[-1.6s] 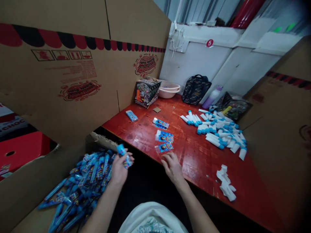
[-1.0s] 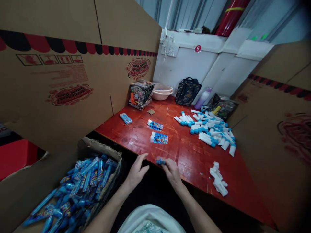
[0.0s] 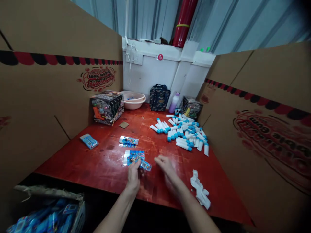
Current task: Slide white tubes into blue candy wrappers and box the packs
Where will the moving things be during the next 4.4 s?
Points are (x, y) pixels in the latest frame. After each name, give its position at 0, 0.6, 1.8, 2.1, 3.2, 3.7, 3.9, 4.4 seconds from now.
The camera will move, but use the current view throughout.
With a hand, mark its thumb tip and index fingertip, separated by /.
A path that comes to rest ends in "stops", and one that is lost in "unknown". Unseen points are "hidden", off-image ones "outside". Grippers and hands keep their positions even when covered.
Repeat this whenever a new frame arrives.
blue candy wrapper: (143, 164) (135, 167) (131, 181) (126, 179) (123, 185) (111, 191) (72, 203) hidden
white tube with blue cap: (183, 146) (169, 153) (149, 185) (143, 186) (127, 194) (111, 193) (69, 205) hidden
left hand: (142, 159)/(142, 165) (132, 163)/(133, 164) (131, 177)/(135, 177) (129, 175)/(133, 172) (125, 182)/(128, 184) (117, 194)/(119, 194) (87, 205)/(86, 201) (63, 221)/(71, 209)
right hand: (157, 157)/(158, 163) (168, 149)/(168, 147) (154, 185)/(157, 177) (146, 190)/(146, 187) (132, 202)/(131, 205) (120, 205)/(123, 216) (130, 183)/(128, 182) (136, 180)/(134, 177)

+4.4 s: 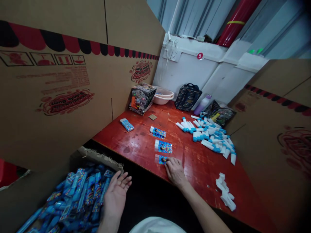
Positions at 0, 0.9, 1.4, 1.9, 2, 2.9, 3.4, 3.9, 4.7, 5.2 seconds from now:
blue candy wrapper: (163, 160) (178, 178) (175, 148) (161, 136) (159, 138) (169, 159) (171, 160) (165, 157) (165, 162) (161, 165)
white tube with blue cap: (180, 126) (180, 126) (180, 126) (181, 124) (181, 125) (187, 160) (186, 164) (175, 164) (168, 169) (161, 165)
left hand: (118, 178)/(120, 172) (180, 179)/(178, 177) (180, 149)/(178, 152) (161, 133)/(161, 137) (160, 134)/(160, 138) (170, 155)/(170, 159) (172, 158)/(174, 160) (173, 158)/(172, 159) (163, 155)/(164, 156) (165, 164)/(164, 165)
right hand: (166, 165)/(164, 163) (181, 181)/(176, 175) (178, 150)/(176, 158) (181, 127)/(179, 125) (181, 128)/(179, 126) (187, 164)/(192, 158) (186, 167)/(191, 162) (181, 167)/(179, 165) (175, 178)/(171, 177) (166, 175)/(163, 179)

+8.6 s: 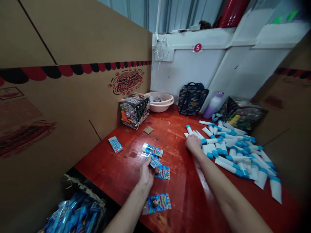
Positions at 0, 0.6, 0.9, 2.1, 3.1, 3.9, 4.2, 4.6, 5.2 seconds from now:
blue candy wrapper: (154, 161) (150, 179) (158, 201) (160, 210) (147, 202) (142, 214) (139, 231) (136, 224) (68, 226)
white tube with blue cap: (188, 137) (181, 166) (184, 215) outside (169, 219) (152, 218) (145, 231) (140, 218) (71, 222)
blue candy wrapper: (157, 203) (157, 203) (157, 203) (157, 203) (157, 203) (157, 203) (157, 203) (157, 203) (153, 212)
left hand: (152, 156)/(152, 162) (147, 171)/(148, 175) (153, 191)/(154, 194) (160, 206)/(168, 210) (157, 216)/(169, 220) (145, 214)/(148, 211) (135, 207)/(138, 211) (136, 216)/(139, 221) (80, 231)/(76, 214)
right hand: (189, 139)/(188, 138) (175, 174)/(177, 166) (174, 232)/(180, 209) outside outside/(173, 228) outside outside outside (151, 232)/(152, 210)

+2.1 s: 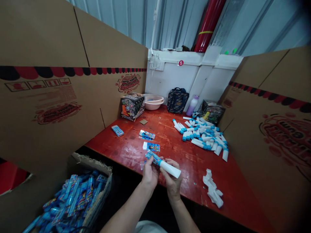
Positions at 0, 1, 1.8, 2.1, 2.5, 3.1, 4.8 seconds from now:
blue candy wrapper: (154, 158) (146, 151) (143, 160) (141, 167) (139, 166) (91, 173) hidden
white tube with blue cap: (169, 168) (159, 165) (148, 165) (143, 170) (139, 167) (91, 173) hidden
blue candy wrapper: (152, 162) (152, 162) (152, 162) (152, 162) (152, 162) (149, 165) (146, 140)
left hand: (154, 156)/(158, 157) (152, 156)/(159, 160) (145, 158)/(146, 158) (138, 157)/(140, 158) (139, 162)/(141, 163) (100, 176)/(95, 168) (146, 139)/(147, 142)
right hand: (162, 168)/(167, 164) (163, 168)/(161, 167) (151, 168)/(151, 171) (148, 178)/(148, 180) (143, 175)/(143, 178) (147, 177)/(148, 165) unknown

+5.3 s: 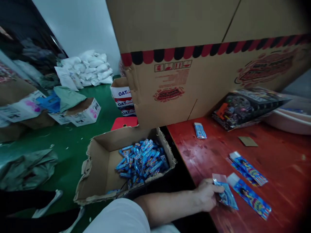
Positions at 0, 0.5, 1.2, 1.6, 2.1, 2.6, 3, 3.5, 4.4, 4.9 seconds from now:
blue candy wrapper: (225, 192) (217, 198) (149, 198) (167, 201) outside (196, 199) (190, 206) (191, 210) (210, 221) (204, 211)
left hand: (226, 190)/(225, 188) (222, 197)/(222, 203) (152, 192)/(153, 192) (169, 192)/(169, 193) (233, 230)/(227, 222) (201, 195)/(196, 196) (198, 205)/(192, 200) (199, 209)/(191, 204) (221, 223)/(213, 215) (206, 199)/(203, 197)

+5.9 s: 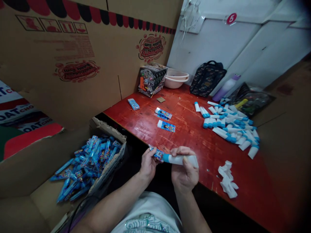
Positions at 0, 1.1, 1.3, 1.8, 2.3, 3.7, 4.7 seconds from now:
blue candy wrapper: (157, 155) (155, 141) (159, 144) (160, 147) (156, 150) hidden hidden
white tube with blue cap: (180, 160) (168, 156) (168, 153) (161, 149) (156, 151) hidden hidden
blue candy wrapper: hidden hidden hidden hidden hidden (165, 155) (183, 148)
left hand: (157, 147)/(157, 150) (159, 144)/(166, 148) (164, 149)/(167, 151) (163, 148)/(165, 151) (156, 146)/(158, 147) (149, 151)/(150, 144) (185, 142)/(183, 144)
right hand: (184, 158)/(182, 155) (169, 161)/(169, 152) (169, 157)/(168, 151) (166, 160)/(163, 166) (160, 160)/(157, 164) (169, 156)/(167, 154) (185, 147)/(183, 150)

